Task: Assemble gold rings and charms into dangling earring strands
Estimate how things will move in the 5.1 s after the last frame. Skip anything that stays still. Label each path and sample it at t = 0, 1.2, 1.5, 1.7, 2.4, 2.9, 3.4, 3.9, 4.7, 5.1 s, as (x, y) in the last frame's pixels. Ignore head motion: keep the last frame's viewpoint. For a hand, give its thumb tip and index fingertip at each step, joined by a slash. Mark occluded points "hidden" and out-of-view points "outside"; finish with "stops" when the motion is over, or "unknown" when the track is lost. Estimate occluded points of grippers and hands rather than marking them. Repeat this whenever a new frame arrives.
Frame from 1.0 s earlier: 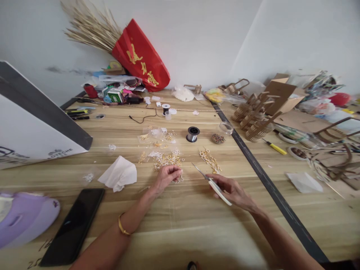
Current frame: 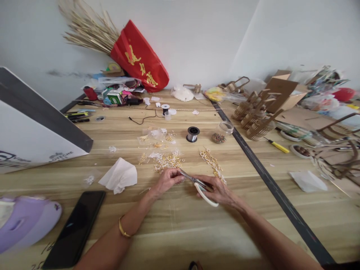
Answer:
white-handled scissors: (197, 183) (203, 182) (203, 183) (202, 183) (199, 185) (200, 185) (206, 188) (200, 211) stops
left hand: (186, 179)/(186, 178) (184, 174)/(183, 171) (184, 173)/(182, 170) (184, 173)/(183, 170) (186, 176)/(185, 173) (187, 176)/(185, 173) (183, 170)/(181, 169) (181, 171)/(180, 170) (176, 172)/(177, 173) (174, 172)/(175, 173)
right hand: (198, 195)/(190, 178) (202, 189)/(196, 178) (202, 190)/(197, 179) (200, 191)/(196, 180) (198, 193)/(193, 180) (200, 192)/(193, 179) (210, 196)/(199, 186) (203, 211)/(195, 202) (183, 173)/(183, 175) (184, 172)/(184, 175)

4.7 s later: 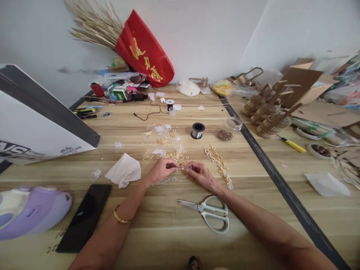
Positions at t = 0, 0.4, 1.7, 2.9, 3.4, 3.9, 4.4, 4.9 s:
thin beaded earring strand: (177, 175) (176, 177) (175, 180) (171, 185) stops
left hand: (179, 169)/(180, 170) (176, 169)/(177, 170) (171, 167)/(169, 169) (162, 170)/(161, 170) (160, 173)/(159, 175) (157, 176)/(160, 176) (156, 177)/(159, 176) (156, 178)/(160, 179)
right hand: (186, 170)/(186, 173) (187, 169)/(187, 172) (187, 180)/(183, 172) (187, 179)/(183, 178) (187, 179)/(184, 177) (187, 179)/(184, 177) (187, 176)/(185, 174) (187, 175)/(184, 175)

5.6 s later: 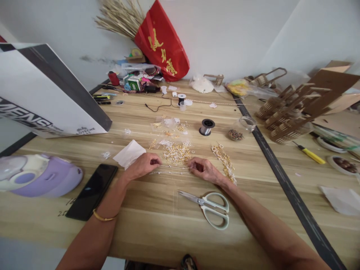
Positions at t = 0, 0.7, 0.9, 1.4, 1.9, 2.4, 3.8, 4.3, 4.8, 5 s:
thin beaded earring strand: (173, 173) (174, 172) (174, 172) (175, 173) (182, 176) (184, 170) (186, 172) stops
left hand: (158, 165)/(162, 166) (160, 168)/(162, 170) (160, 168)/(162, 170) (162, 167)/(163, 169) (181, 174)/(182, 176) (184, 166)/(187, 162) (191, 165)/(190, 170) stops
right hand: (191, 171)/(188, 168) (193, 170)/(191, 170) (194, 170)/(191, 170) (192, 170)/(191, 171) (183, 180)/(182, 173) (188, 168)/(186, 168) (190, 166)/(190, 165) (190, 165)/(190, 166) (190, 168)/(189, 167) (189, 168)/(189, 167)

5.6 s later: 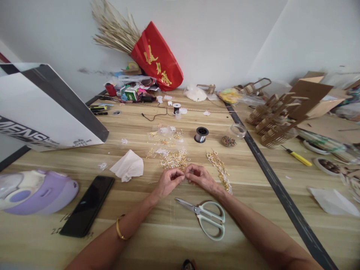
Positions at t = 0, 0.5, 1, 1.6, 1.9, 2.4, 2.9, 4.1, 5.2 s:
thin beaded earring strand: (184, 181) (184, 181) (184, 180) (183, 178) (182, 178) (180, 177) (180, 177) (181, 182) (177, 206)
left hand: (186, 178)/(185, 180) (186, 177)/(184, 179) (187, 177)/(184, 180) (185, 177)/(181, 179) (183, 176)/(180, 178) (181, 174)/(178, 176) (180, 174)/(178, 177) (182, 178)/(182, 181) (180, 207)/(178, 209)
right hand: (186, 175)/(187, 176) (186, 175)/(187, 176) (186, 176)/(187, 177) (195, 160)/(194, 160) (194, 151)/(194, 153) (202, 164)/(200, 165) (201, 176)/(199, 178) (192, 183)/(189, 185) (195, 151)/(191, 150)

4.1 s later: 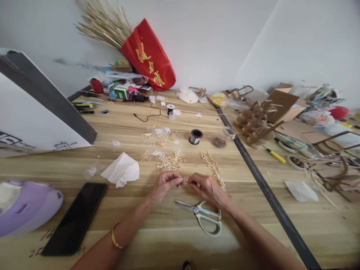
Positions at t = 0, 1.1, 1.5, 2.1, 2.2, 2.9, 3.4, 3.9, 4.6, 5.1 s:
thin beaded earring strand: (182, 184) (180, 208) (176, 190) (178, 188) (178, 188) (178, 190) (179, 190) (179, 187) (180, 186) (182, 186)
left hand: (183, 180)/(183, 183) (184, 209)/(181, 211) (180, 185)/(179, 189) (180, 182)/(180, 185) (180, 182)/(179, 185) (183, 184)/(183, 185) (181, 180)/(182, 182) (181, 176)/(180, 179) (183, 177)/(182, 181) (184, 176)/(182, 182)
right hand: (191, 185)/(189, 186) (191, 153)/(188, 152) (185, 180)/(177, 181) (196, 188)/(194, 193) (198, 188)/(196, 193) (185, 184)/(178, 182) (185, 182)/(183, 183) (186, 179)/(186, 181) (184, 176)/(182, 177) (186, 178)/(182, 178)

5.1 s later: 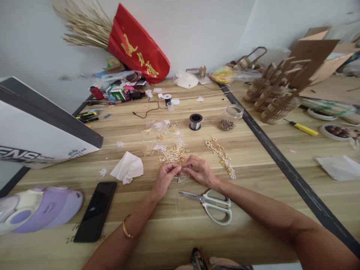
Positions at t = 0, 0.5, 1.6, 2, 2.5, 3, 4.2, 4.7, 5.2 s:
left hand: (182, 167)/(182, 174) (184, 170)/(184, 171) (184, 171)/(182, 172) (183, 170)/(182, 172) (182, 170)/(181, 172) (177, 165)/(176, 167) (181, 169)/(180, 172) (181, 172)/(182, 174) (181, 172)/(183, 175)

